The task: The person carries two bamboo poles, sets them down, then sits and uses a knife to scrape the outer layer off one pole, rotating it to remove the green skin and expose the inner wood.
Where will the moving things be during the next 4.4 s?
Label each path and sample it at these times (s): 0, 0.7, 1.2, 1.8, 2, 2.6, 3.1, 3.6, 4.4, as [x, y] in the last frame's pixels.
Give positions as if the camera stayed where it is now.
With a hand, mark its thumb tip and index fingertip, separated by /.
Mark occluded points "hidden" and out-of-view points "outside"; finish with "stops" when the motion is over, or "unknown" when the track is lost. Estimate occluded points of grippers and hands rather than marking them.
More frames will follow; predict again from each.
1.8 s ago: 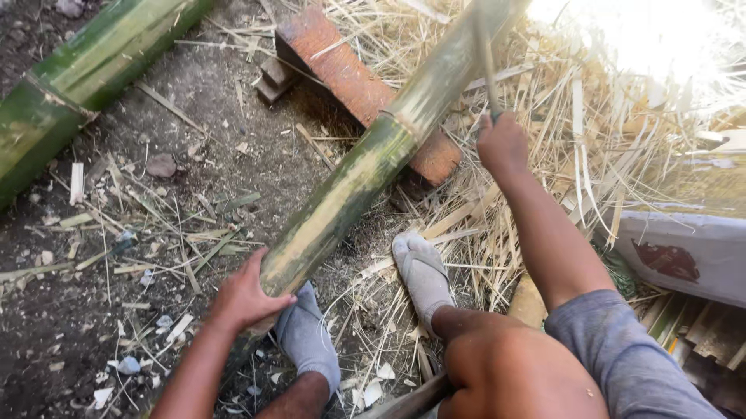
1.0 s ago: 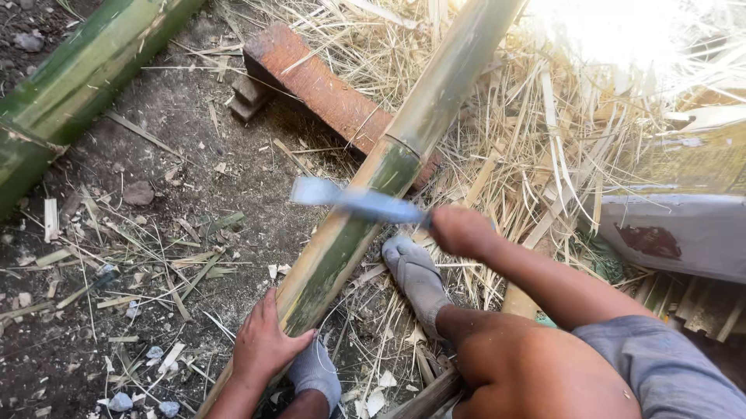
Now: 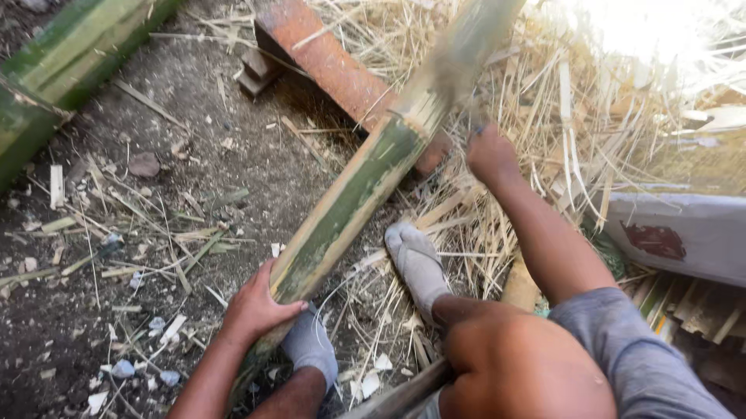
partly scraped bamboo pole: [375, 163] [380, 170] [384, 171] [381, 181] [383, 183] [389, 169] [386, 168] [382, 166] [367, 151]
machete with black and blue handle: [460, 87] [394, 179] [450, 145] [396, 149] [366, 212] [426, 120] [371, 228] [411, 121] [380, 113]
left hand: [305, 308]/[271, 256] [311, 314]/[268, 264] [306, 315]/[273, 261] [314, 316]/[276, 271] [315, 315]/[276, 271] [313, 310]/[276, 259] [315, 304]/[279, 254] [308, 297]/[272, 241] [297, 282]/[272, 235]
right hand: [466, 149]/[476, 158] [458, 179]/[470, 179] [481, 188]/[495, 184] [435, 210]/[445, 211] [430, 223]/[441, 219] [466, 168]/[477, 174] [440, 197]/[449, 194] [431, 187]/[441, 187] [431, 159]/[448, 156]

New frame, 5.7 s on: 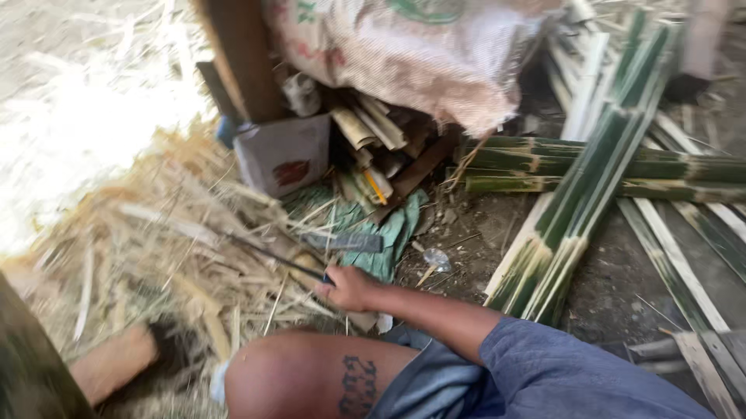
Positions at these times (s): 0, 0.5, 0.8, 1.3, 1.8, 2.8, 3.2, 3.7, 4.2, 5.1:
machete with black and blue handle: [280, 260] [207, 255] [183, 312] [181, 356] [173, 349] [152, 367] [160, 330] [178, 286] [165, 288] [145, 363]
right hand: [318, 284]/[335, 280] [278, 294]/[269, 271] [247, 326]/[239, 307] [244, 357]/[238, 343] [239, 359]/[230, 343] [218, 378]/[205, 358] [208, 373]/[198, 361] [210, 360]/[205, 347] [205, 371]/[205, 355] [213, 378]/[205, 363]

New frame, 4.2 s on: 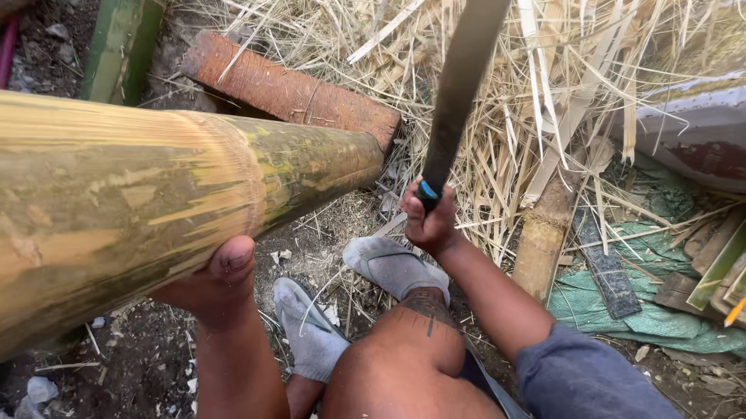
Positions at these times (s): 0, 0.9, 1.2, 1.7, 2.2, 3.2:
partly scraped bamboo pole: [163, 186] [161, 152] [168, 135] [158, 124] [158, 121] [149, 112]
machete with black and blue handle: [460, 93] [378, 125] [407, 98] [423, 92] [417, 92] [369, 109]
left hand: [249, 255]/[119, 208] [298, 186]/[187, 164] [281, 198]/[223, 137] [282, 187]/[219, 135] [278, 185]/[228, 130] [245, 161]/[138, 133]
right hand: [405, 196]/[415, 182] [397, 197]/[403, 176] [413, 210]/[418, 187] [413, 202]/[416, 195] [408, 203]/[415, 195] [393, 193]/[402, 186]

